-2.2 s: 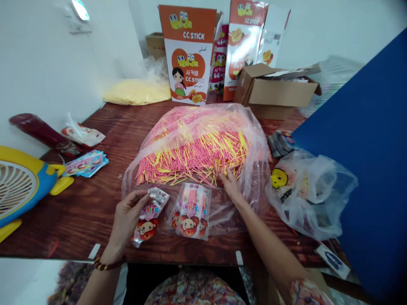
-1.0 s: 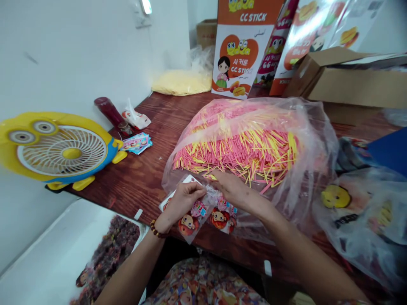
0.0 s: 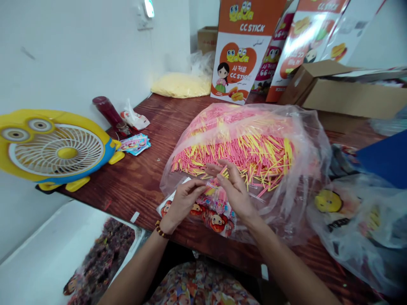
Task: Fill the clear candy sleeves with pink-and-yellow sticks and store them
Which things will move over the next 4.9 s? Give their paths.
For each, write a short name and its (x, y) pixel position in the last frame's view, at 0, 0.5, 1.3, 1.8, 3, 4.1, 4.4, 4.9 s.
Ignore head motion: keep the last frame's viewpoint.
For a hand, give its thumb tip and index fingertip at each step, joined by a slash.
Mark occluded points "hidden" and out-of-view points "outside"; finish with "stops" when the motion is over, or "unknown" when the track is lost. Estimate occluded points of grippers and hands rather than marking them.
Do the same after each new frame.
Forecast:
clear printed candy sleeve: (205, 199) (205, 191) (221, 209) (231, 218) stops
bunch of pink and yellow sticks: (213, 184) (209, 182) (223, 197) hidden hidden hidden hidden hidden
left hand: (206, 187)/(208, 188) (202, 180)/(205, 178) (216, 192)/(219, 189) (186, 186)/(183, 179) (187, 183)/(185, 184) (183, 182)/(183, 181) (182, 183)/(182, 181) (181, 181)/(180, 179)
right hand: (217, 176)/(214, 162) (217, 183)/(215, 183) (230, 192)/(233, 198) (272, 172)/(267, 174) (274, 147)/(271, 148) (257, 178)/(256, 176) (257, 178)/(254, 177) (244, 182)/(239, 181)

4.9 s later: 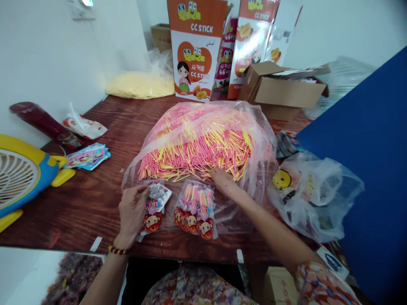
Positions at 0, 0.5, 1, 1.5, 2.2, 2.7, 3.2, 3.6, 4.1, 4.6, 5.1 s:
clear printed candy sleeve: (155, 209) (152, 208) (154, 206) (158, 204) (159, 198) (170, 191) (161, 218) (166, 216) (172, 205) (172, 197) (167, 196)
bunch of pink and yellow sticks: hidden (223, 167) (224, 170) (221, 173) (171, 180) (189, 180) (180, 186) (191, 174) (184, 176) (172, 185) (168, 188)
left hand: (148, 190)/(148, 187) (145, 191)/(146, 189) (147, 191)/(147, 187) (154, 187)/(153, 187) (154, 184)/(157, 188) (151, 191)/(154, 189) (170, 195)/(168, 201) (171, 196)/(172, 204) (170, 195)/(173, 200) (170, 188)/(174, 189) (162, 184)/(168, 178)
right hand: (215, 177)/(211, 177) (221, 166)/(220, 167) (221, 174)/(218, 173) (220, 176)/(219, 177) (167, 183)/(167, 188) (181, 182)/(180, 184) (177, 188)/(174, 191) (185, 175)/(184, 179) (183, 170)/(179, 170) (172, 175)/(165, 162) (177, 183)/(179, 186)

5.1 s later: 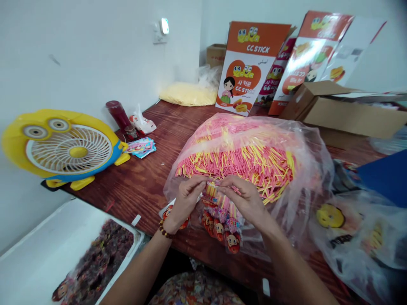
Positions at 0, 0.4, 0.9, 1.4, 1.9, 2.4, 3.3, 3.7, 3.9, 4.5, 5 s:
clear printed candy sleeve: (210, 196) (216, 202) (225, 218) (227, 222) stops
clear printed candy sleeve: hidden hidden hidden (183, 212) (183, 212) (183, 212) (186, 207) (184, 208) (183, 208) (185, 210) (194, 208)
bunch of pink and yellow sticks: (211, 189) (218, 191) (227, 205) hidden hidden hidden hidden hidden hidden hidden hidden
left hand: (206, 183)/(211, 180) (212, 184)/(216, 181) (210, 200)/(212, 191) (186, 193)/(180, 185) (186, 192)/(181, 185) (188, 192)/(182, 185) (191, 188)/(187, 186) (190, 188)/(186, 186) (189, 188)/(186, 187) (192, 190)/(188, 189) (204, 190)/(200, 191)
right hand: (221, 186)/(221, 190) (227, 184)/(228, 187) (246, 196)/(243, 199) (267, 187)/(274, 190) (257, 186)/(266, 187) (259, 187)/(258, 187) (252, 185)/(250, 185) (252, 182)/(251, 185) (255, 183)/(255, 187) (254, 188)/(253, 187) (262, 179)/(259, 178)

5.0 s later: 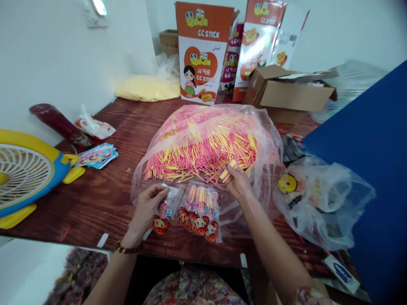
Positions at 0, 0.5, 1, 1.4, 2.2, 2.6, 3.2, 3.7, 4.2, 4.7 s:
clear printed candy sleeve: (165, 210) (173, 211) (183, 204) (184, 205) (184, 205) (184, 204) (185, 199) (181, 189) (172, 181) (177, 179)
bunch of pink and yellow sticks: (228, 171) (185, 182) (203, 170) (197, 175) (197, 174) (198, 177) (184, 179) (181, 181) (170, 174) (174, 174)
left hand: (171, 189)/(169, 191) (181, 191)/(180, 198) (178, 193)/(178, 202) (180, 191)/(182, 198) (180, 190)/(183, 196) (181, 188)/(185, 191) (183, 182)/(186, 184) (176, 178)/(180, 176) (160, 170)/(165, 166) (167, 171)/(171, 169)
right hand: (226, 165)/(225, 165) (185, 186)/(186, 189) (198, 169)/(196, 169) (197, 167)/(195, 167) (196, 167)/(191, 171) (197, 172)/(193, 173) (187, 171)/(178, 170) (180, 165)/(172, 165) (199, 144)/(193, 147) (179, 175)/(185, 183)

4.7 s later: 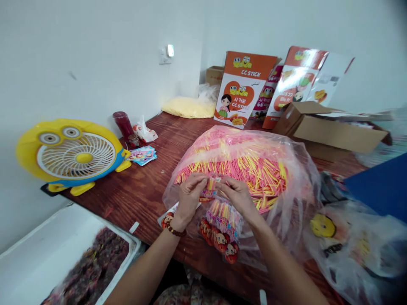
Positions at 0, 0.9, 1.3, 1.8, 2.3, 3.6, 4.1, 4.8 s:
clear printed candy sleeve: (209, 190) (209, 199) (209, 203) (209, 208) (211, 212) (220, 227) stops
bunch of pink and yellow sticks: (211, 184) (212, 189) (213, 191) (214, 194) (216, 198) hidden hidden hidden
left hand: (205, 180)/(208, 180) (215, 198)/(215, 196) (216, 203)/(216, 196) (217, 204)/(216, 202) (217, 210)/(215, 212) (186, 203)/(183, 196) stops
right hand: (214, 186)/(218, 195) (215, 191)/(219, 197) (214, 195)/(215, 200) (214, 199)/(216, 204) (217, 201)/(216, 205) (261, 202)/(259, 203) (258, 201)/(255, 200) (258, 199)/(254, 199)

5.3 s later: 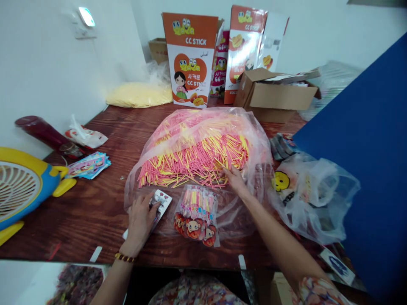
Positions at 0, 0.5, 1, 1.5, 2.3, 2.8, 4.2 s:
clear printed candy sleeve: (155, 210) (155, 211) (152, 218) (150, 221) (149, 221) (154, 219) (162, 224)
bunch of pink and yellow sticks: hidden hidden hidden (227, 172) (226, 173) (223, 171) (188, 173)
left hand: (158, 201)/(156, 194) (158, 199)/(155, 197) (155, 196)/(154, 196) (148, 198)/(148, 198) (151, 198)/(148, 194) (161, 196)/(159, 196) (165, 201)/(168, 208)
right hand: (224, 167)/(222, 168) (222, 173)/(221, 174) (222, 174)/(220, 174) (225, 172)/(224, 172) (223, 175)/(221, 173) (219, 164)/(218, 165) (185, 165)/(182, 167)

